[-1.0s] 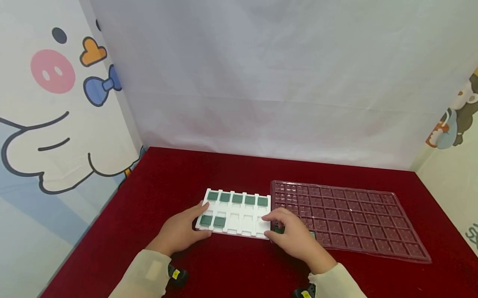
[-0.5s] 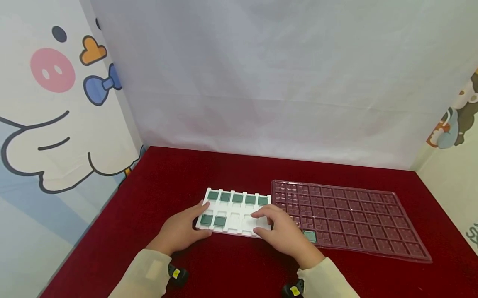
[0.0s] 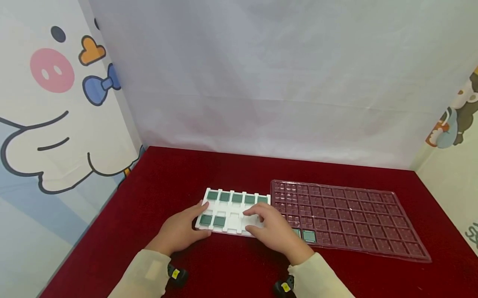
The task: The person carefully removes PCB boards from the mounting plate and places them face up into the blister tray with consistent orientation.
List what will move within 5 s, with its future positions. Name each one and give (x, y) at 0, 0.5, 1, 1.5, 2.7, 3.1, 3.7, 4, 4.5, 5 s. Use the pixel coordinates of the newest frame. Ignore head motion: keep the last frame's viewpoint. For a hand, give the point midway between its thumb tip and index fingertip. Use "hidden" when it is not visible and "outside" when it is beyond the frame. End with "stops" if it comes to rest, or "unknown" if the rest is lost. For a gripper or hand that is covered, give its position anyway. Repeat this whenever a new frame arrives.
small green square PCB: (219, 221) (219, 221) (219, 221) (219, 221) (219, 221) (220, 221) (225, 220) (231, 220) (240, 223) (249, 223)
right hand: (242, 217) (234, 216) (227, 215) (221, 216) (216, 217) (216, 217) (220, 215) (226, 216) (235, 219) (243, 219)

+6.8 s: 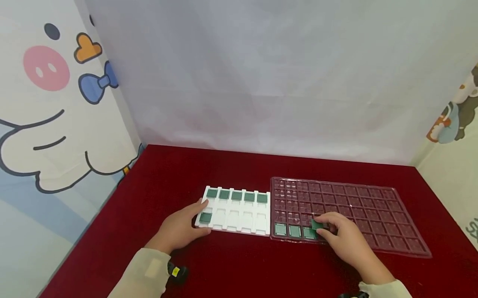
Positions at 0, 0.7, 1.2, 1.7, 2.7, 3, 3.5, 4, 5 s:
small green square PCB: (317, 224) (325, 231) (325, 233) stops
right hand: (307, 221) (314, 228) (315, 229) (315, 229) (309, 222) (303, 217) (289, 213) (267, 213) (239, 209)

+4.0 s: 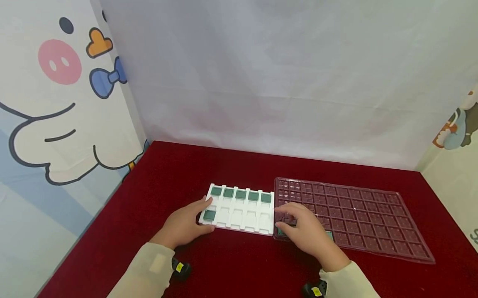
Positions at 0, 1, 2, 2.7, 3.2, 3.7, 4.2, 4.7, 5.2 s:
right hand: (271, 213) (242, 208) (218, 208) (212, 210) (211, 211) (209, 211) stops

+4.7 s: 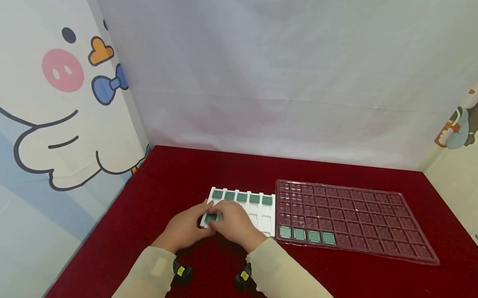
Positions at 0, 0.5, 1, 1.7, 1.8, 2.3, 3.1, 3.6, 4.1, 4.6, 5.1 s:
small green square PCB: (211, 218) (211, 218) (213, 218) (223, 219) (224, 219) (234, 219) (252, 220) (260, 222) (271, 224) (280, 226) (292, 227)
right hand: (208, 213) (208, 213) (210, 215) (219, 216) (220, 216) (230, 216) (246, 217) (253, 219) (263, 222) (271, 223) (282, 225)

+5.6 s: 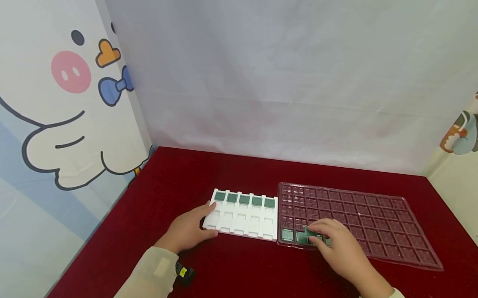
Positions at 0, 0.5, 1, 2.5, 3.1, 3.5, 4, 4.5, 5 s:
small green square PCB: (311, 232) (322, 234) (330, 234) (346, 239) (347, 240) stops
right hand: (301, 229) (311, 231) (320, 232) (335, 236) (335, 238) (335, 238) (334, 239) (331, 231) (319, 219)

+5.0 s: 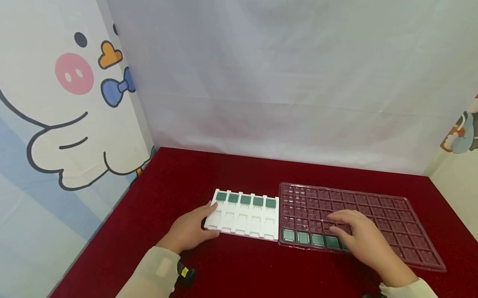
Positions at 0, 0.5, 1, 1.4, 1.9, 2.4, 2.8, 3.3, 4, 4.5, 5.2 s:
small green square PCB: (270, 203) (270, 203) (270, 203) (270, 203) (270, 203) (270, 203) (271, 202) (271, 203) (271, 203) (277, 203) (294, 207)
right hand: (321, 219) (304, 211) (289, 203) (278, 199) (270, 196) (267, 195) (264, 198) (262, 200) (263, 200) (267, 201) (285, 205)

